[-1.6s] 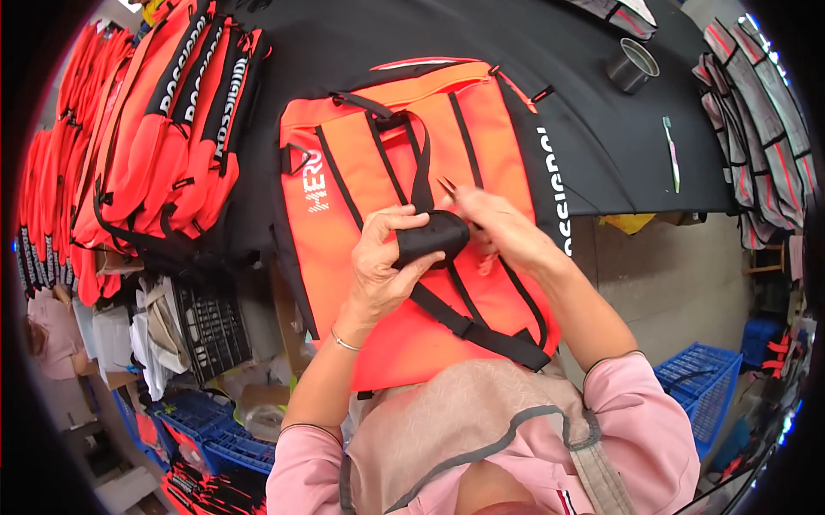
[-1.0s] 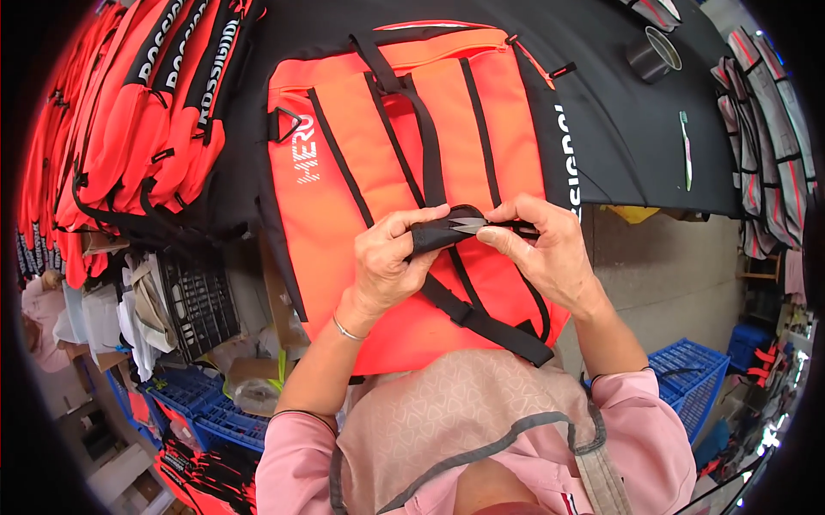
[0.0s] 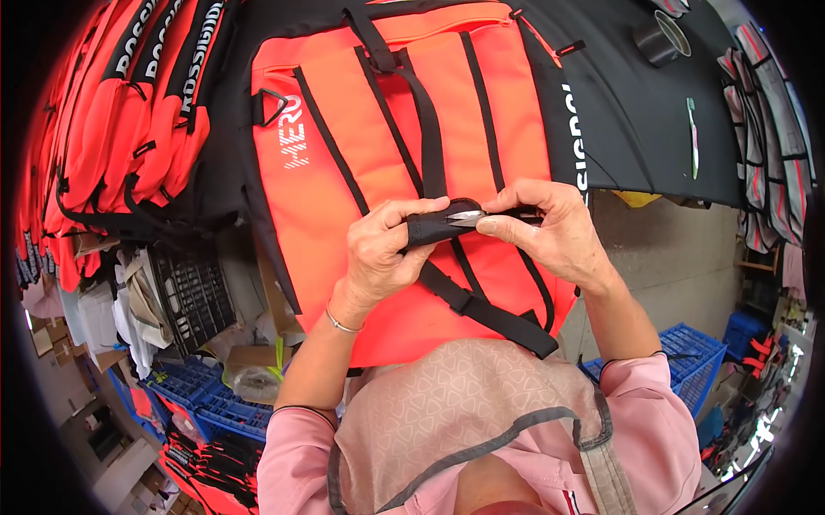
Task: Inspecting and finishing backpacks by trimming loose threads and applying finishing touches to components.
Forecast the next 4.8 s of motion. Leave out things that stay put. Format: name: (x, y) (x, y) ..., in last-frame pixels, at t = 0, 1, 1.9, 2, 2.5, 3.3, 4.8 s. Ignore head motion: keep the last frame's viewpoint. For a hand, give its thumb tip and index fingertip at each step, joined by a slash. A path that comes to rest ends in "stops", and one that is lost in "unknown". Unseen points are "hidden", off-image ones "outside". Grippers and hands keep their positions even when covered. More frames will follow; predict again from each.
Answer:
neon orange and black backpack: (410, 174) (411, 183) (406, 198) (410, 200) (412, 205) stops
black thread snips with orange cord: (487, 216) (505, 214) (521, 307) (537, 321) (489, 200) (514, 276) (492, 292)
left hand: (436, 236)/(441, 222) (434, 252)/(445, 235) (398, 253)/(413, 247) (414, 255)/(427, 262) (457, 329)/(453, 291) (432, 297)/(441, 278) (428, 292)/(439, 278)
right hand: (484, 226)/(491, 216) (493, 214)/(500, 211) (504, 320)/(503, 307) (517, 339)/(518, 328) (456, 217)/(464, 213) (501, 296)/(520, 265) (494, 303)/(506, 285)

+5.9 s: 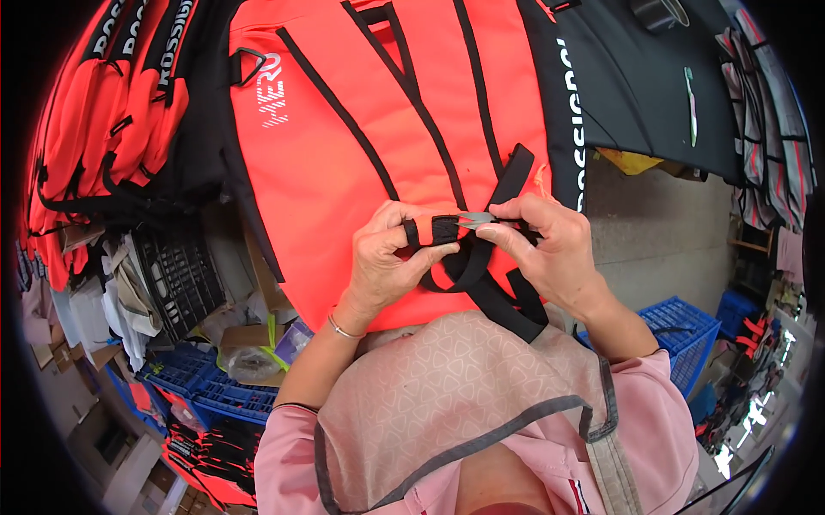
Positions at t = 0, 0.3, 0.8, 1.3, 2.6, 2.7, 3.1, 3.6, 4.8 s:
neon orange and black backpack: (400, 148) (399, 152) (399, 154) (402, 153) (407, 149) (410, 149) (406, 141) (391, 142) (408, 130)
black thread snips with orange cord: (490, 220) (484, 220) (479, 216) (465, 249) (527, 257) (491, 241) (495, 141) (449, 302) (606, 46)
left hand: (450, 248)/(449, 224) (450, 248)/(449, 226) (451, 248)/(449, 226) (440, 242)/(443, 221) (449, 219)/(460, 209) (455, 222)/(471, 207) (435, 245)/(431, 262) (427, 214)/(412, 149) (257, 202)/(256, 193)
right hand: (482, 227)/(500, 215) (478, 229)/(499, 218) (483, 221)/(494, 208) (483, 228)/(474, 221) (480, 271)/(518, 204) (467, 249)/(491, 184) (465, 169)/(465, 171) (438, 353)/(401, 302) (603, 54)/(612, 40)

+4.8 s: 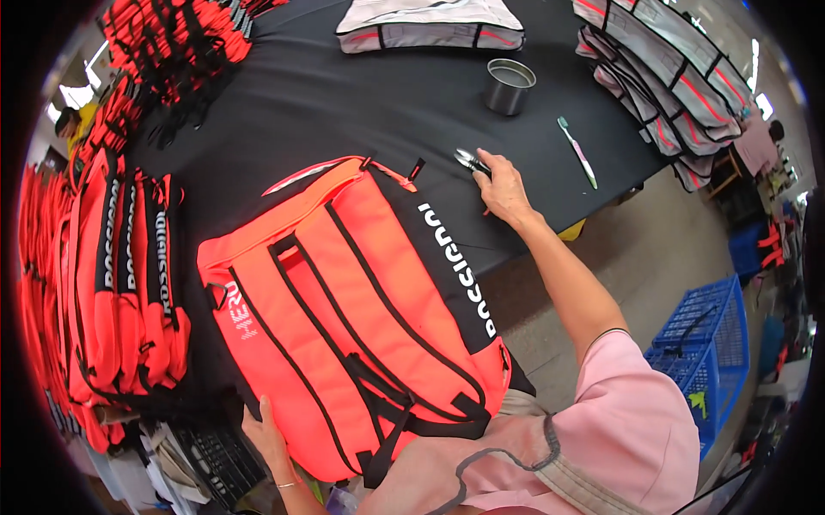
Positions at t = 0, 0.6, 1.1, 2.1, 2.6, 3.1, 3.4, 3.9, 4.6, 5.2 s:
neon orange and black backpack: (358, 315) (331, 305) (309, 298) (304, 311) stops
green and white toothbrush: (577, 152) (579, 116) (527, 81) (504, 83) (377, 186) (381, 208) (373, 203) (332, 202) (335, 205) (293, 213)
left hand: (265, 397)/(262, 390) (206, 359)/(209, 356) (195, 339)/(186, 331) (219, 431)/(202, 420) (356, 262)/(347, 229) stops
right hand: (477, 171)/(480, 151) (591, 136)/(588, 135) (543, 85)/(539, 85) (531, 103)/(526, 96) (427, 190)/(418, 180) (440, 202)/(422, 201) (425, 192)/(415, 191) (379, 192)/(369, 191) (382, 195)/(374, 196) (346, 203)/(330, 203)

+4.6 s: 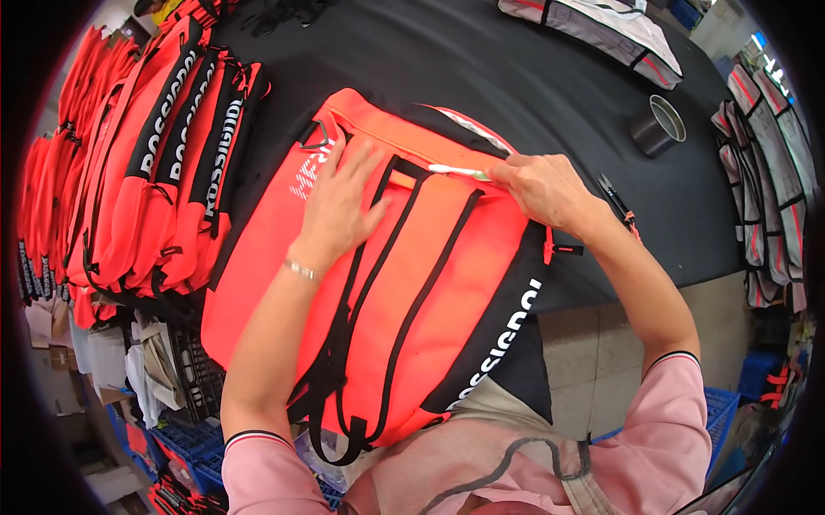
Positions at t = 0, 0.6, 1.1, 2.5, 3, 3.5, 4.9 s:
neon orange and black backpack: (380, 270) (380, 270) (380, 270) (380, 270) (380, 270) (380, 270) (389, 296)
green and white toothbrush: (467, 173) (408, 159) (412, 155) (409, 147) (487, 186) (535, 205) (645, 286)
left hand: (380, 194)/(380, 151) (375, 216)/(372, 181) (374, 218)/(370, 183) (375, 217)/(372, 185) (377, 240)/(419, 227) (382, 241)/(413, 240) (297, 376)/(303, 353)
right hand: (513, 182)/(503, 178) (471, 171)/(452, 162) (476, 158)/(463, 153) (478, 153)/(467, 148) (548, 196)/(526, 185) (574, 217)/(563, 209) (385, 441)/(347, 438)

